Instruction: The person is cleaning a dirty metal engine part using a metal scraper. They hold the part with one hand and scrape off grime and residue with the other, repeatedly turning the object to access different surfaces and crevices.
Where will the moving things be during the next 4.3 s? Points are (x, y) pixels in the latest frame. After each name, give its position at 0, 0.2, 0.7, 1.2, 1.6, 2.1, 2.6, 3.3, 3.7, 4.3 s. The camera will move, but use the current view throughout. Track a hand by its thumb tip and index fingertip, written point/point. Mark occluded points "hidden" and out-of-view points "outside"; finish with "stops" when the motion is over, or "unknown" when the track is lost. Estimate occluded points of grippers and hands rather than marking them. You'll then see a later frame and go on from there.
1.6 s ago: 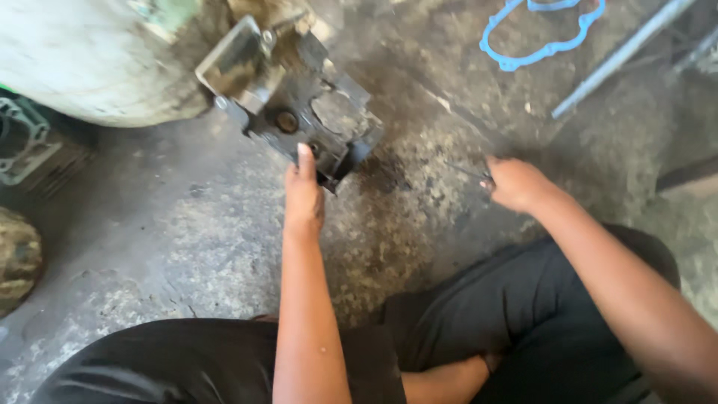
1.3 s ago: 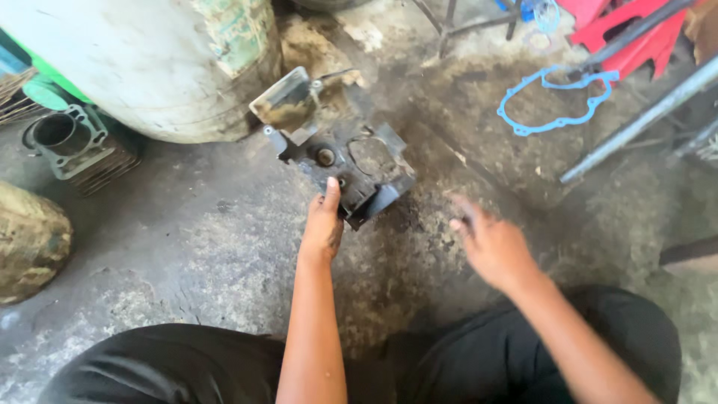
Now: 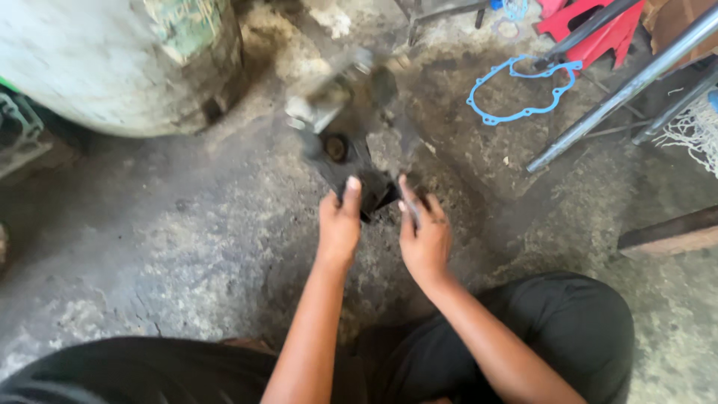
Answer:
dirty engine cover: (346, 129) (360, 126) (336, 118) (340, 127) (342, 126) (336, 128) (347, 129) (370, 133) (411, 139) (412, 144)
flat metal scraper blade: (402, 191) (364, 192) (416, 185) (387, 191) (381, 188) (376, 191) (393, 181) (475, 161) (408, 198) (402, 207)
left hand: (355, 183)/(365, 189) (358, 178)/(368, 189) (342, 171)/(352, 176) (344, 175)/(350, 174) (350, 180)/(356, 179) (345, 179)/(352, 181) (351, 181)/(355, 180) (361, 183)/(365, 179) (379, 192)/(375, 191) (383, 189)/(379, 198)
right hand: (399, 205)/(398, 173) (387, 216)/(382, 187) (414, 203)/(415, 173) (386, 211)/(384, 181) (383, 216)/(383, 185) (387, 214)/(384, 191) (398, 197)/(398, 208) (478, 174)/(463, 190) (417, 206)/(417, 227) (407, 220)/(402, 232)

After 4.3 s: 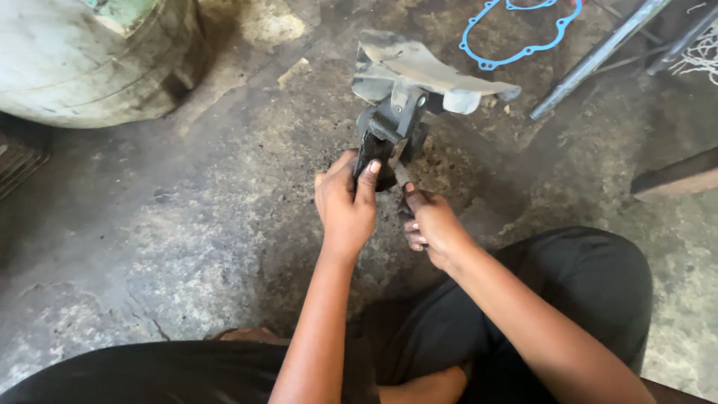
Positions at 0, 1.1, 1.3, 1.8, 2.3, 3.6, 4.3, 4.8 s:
dirty engine cover: (406, 103) (337, 92) (307, 95) (310, 89) (286, 123) (335, 145) (341, 103) (395, 106)
flat metal scraper blade: (402, 176) (441, 139) (432, 142) (426, 151) (391, 173) (341, 228) (495, 120) (426, 162)
left hand: (377, 160)/(374, 169) (319, 150)/(331, 153) (297, 150)/(313, 150) (298, 146)/(317, 148) (279, 155)/(294, 139) (318, 162)/(332, 164) (321, 154)/(329, 160) (361, 163)/(369, 177)
right hand: (409, 189)/(404, 203) (453, 157)/(451, 174) (445, 162)/(448, 166) (437, 175)/(446, 157) (409, 201)/(401, 165) (397, 239)/(346, 224) (489, 148)/(487, 137) (441, 180)/(434, 173)

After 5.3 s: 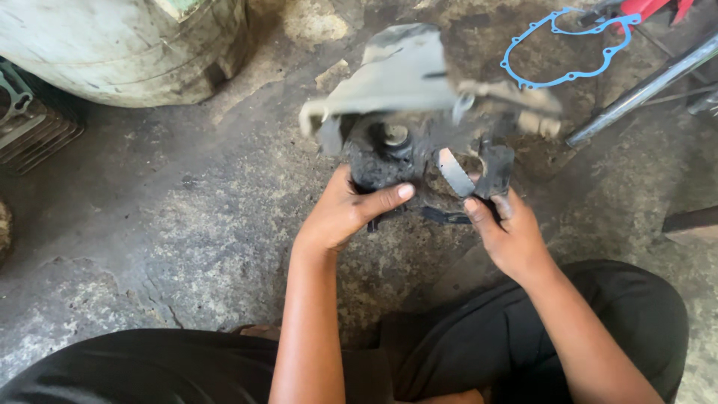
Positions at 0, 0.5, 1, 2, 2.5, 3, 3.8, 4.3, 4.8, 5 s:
dirty engine cover: (417, 121) (394, 122) (351, 110) (433, 144) (385, 124) (351, 121) (331, 123) (342, 121) stops
flat metal scraper blade: (458, 177) (493, 175) (470, 205) (412, 229) (409, 209) (409, 197) (408, 184) (407, 181) (416, 181) (401, 181)
left hand: (408, 192)/(404, 175) (394, 184)/(381, 155) (370, 165)/(358, 143) (397, 202)/(395, 193) (384, 180)/(376, 156) (368, 167)/(356, 147) (362, 164)/(367, 146) (378, 164)/(367, 143) (376, 164)/(366, 143) (381, 163)/(373, 142)
right hand: (467, 203)/(469, 182) (496, 187)/(496, 169) (455, 220)/(455, 184) (435, 254)/(427, 236) (440, 243)/(430, 227) (432, 229)/(422, 207) (420, 218)/(415, 192) (415, 215)/(417, 187) (426, 207)/(424, 180) (411, 214)/(408, 185)

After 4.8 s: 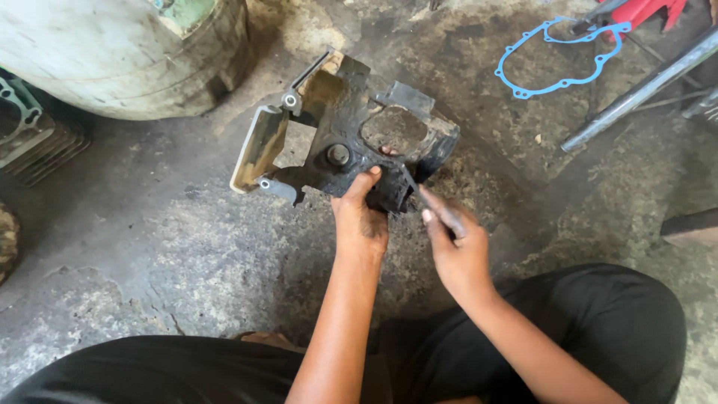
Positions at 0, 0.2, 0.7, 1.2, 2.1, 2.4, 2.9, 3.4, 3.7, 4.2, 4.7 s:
dirty engine cover: (339, 132) (342, 129) (342, 130) (297, 136) (332, 125) (324, 127) (358, 132) (350, 131) (360, 133) (397, 132) (443, 160)
flat metal scraper blade: (415, 189) (400, 188) (413, 183) (610, 138) (467, 149) (525, 129) (428, 175) (514, 141) (527, 141) (457, 178) (460, 179)
left hand: (376, 172)/(365, 151) (380, 171)/(372, 151) (378, 170)/(374, 156) (333, 168)/(338, 150) (366, 172)/(361, 153) (355, 169)/(357, 159) (381, 174)/(369, 156) (377, 180)/(367, 162) (381, 184)/(370, 164) (398, 185)/(386, 170) (408, 197)/(409, 184)
right hand: (425, 213)/(422, 187) (410, 221)/(408, 192) (425, 210)/(422, 187) (598, 159)/(609, 143) (469, 177)/(469, 179) (515, 150)/(518, 152) (450, 180)/(454, 185) (486, 167)/(483, 178) (496, 172)/(492, 173) (463, 186)/(482, 199) (443, 206)/(450, 186)

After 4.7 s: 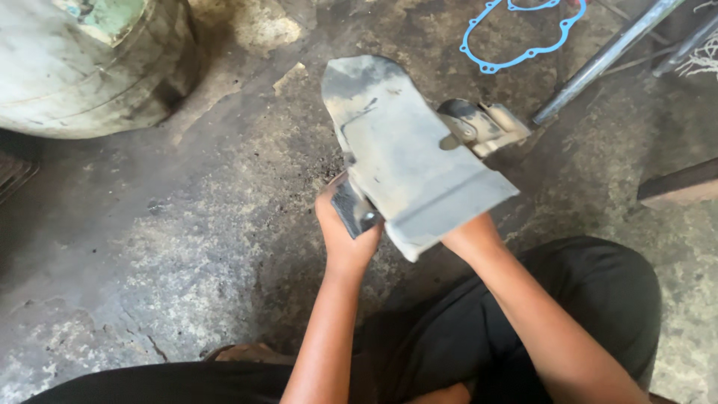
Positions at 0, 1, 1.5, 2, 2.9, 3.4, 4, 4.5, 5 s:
dirty engine cover: (409, 151) (362, 134) (421, 151) (425, 153) (336, 135) (294, 135) (310, 137) (317, 139) (308, 136)
flat metal scraper blade: (432, 167) (439, 168) hidden hidden (404, 178) (440, 170) (431, 175) (433, 174) (442, 157)
left hand: (377, 193)/(377, 179) (363, 178)/(335, 162) (404, 184)/(389, 170) (393, 184)/(378, 159) (343, 182)/(335, 170) (316, 181)/(305, 163) (328, 186)/(314, 158) (339, 189)/(327, 163) (333, 185)/(321, 163)
right hand: (418, 196)/(424, 175) (448, 167)/(456, 164) (422, 188)/(423, 165) (428, 179)/(429, 162) (416, 196)/(429, 177) (451, 184)/(468, 181) (441, 182)/(459, 202) (441, 180)/(460, 208) (451, 164)/(447, 195)

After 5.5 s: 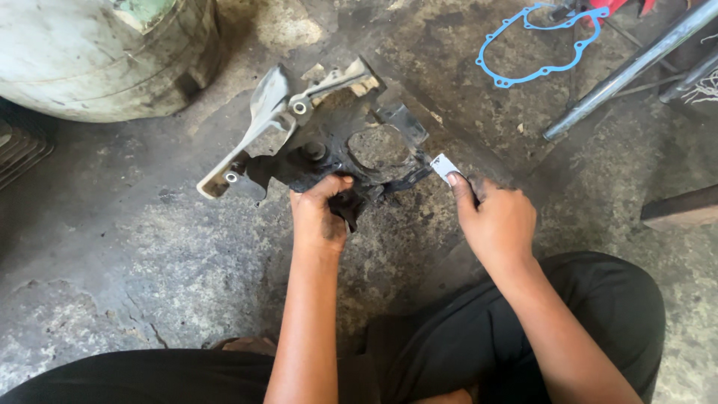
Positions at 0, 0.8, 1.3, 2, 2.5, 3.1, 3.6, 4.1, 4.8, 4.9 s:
flat metal scraper blade: (445, 169) (457, 175) (465, 188) (435, 182) (426, 182) (424, 181) (444, 155) (439, 167) (424, 172) (431, 169)
left hand: (342, 183)/(330, 159) (350, 182)/(334, 156) (337, 181)/(326, 161) (333, 179)/(330, 167) (339, 175)/(339, 171) (341, 177)/(340, 174) (350, 178)/(353, 175) (351, 179)/(355, 177) (356, 183)/(354, 178) (358, 182)/(356, 176)
right hand: (451, 179)/(469, 192) (462, 176)/(472, 190) (451, 186)/(459, 180) (451, 201)/(441, 206) (435, 188)/(447, 208) (431, 190)/(452, 208) (454, 170)/(466, 190) (448, 175)/(468, 200) (432, 180)/(444, 205) (445, 174)/(454, 197)

